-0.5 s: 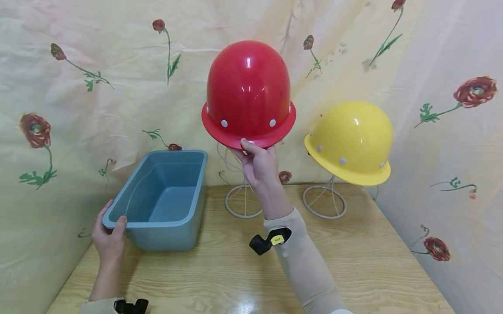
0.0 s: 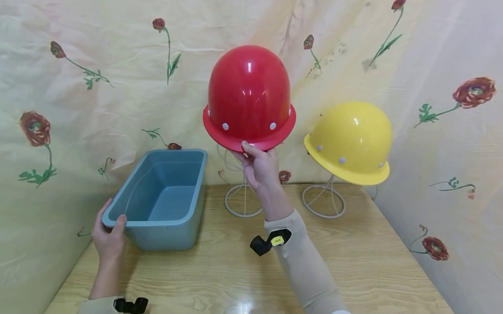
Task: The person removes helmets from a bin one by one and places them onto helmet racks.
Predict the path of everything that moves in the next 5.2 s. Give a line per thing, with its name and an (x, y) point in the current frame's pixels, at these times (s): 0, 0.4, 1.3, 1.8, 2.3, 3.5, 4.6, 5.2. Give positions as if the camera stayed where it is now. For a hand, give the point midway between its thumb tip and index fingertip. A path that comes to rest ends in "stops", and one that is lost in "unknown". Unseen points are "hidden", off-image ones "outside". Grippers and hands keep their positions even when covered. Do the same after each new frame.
red hard hat: (249, 99) (248, 107) (248, 119) (247, 126) (245, 132) (243, 141) (244, 142) hidden
right hand: (257, 131) (257, 136) (256, 145) (254, 150) (253, 155) (251, 167) (249, 172) unknown

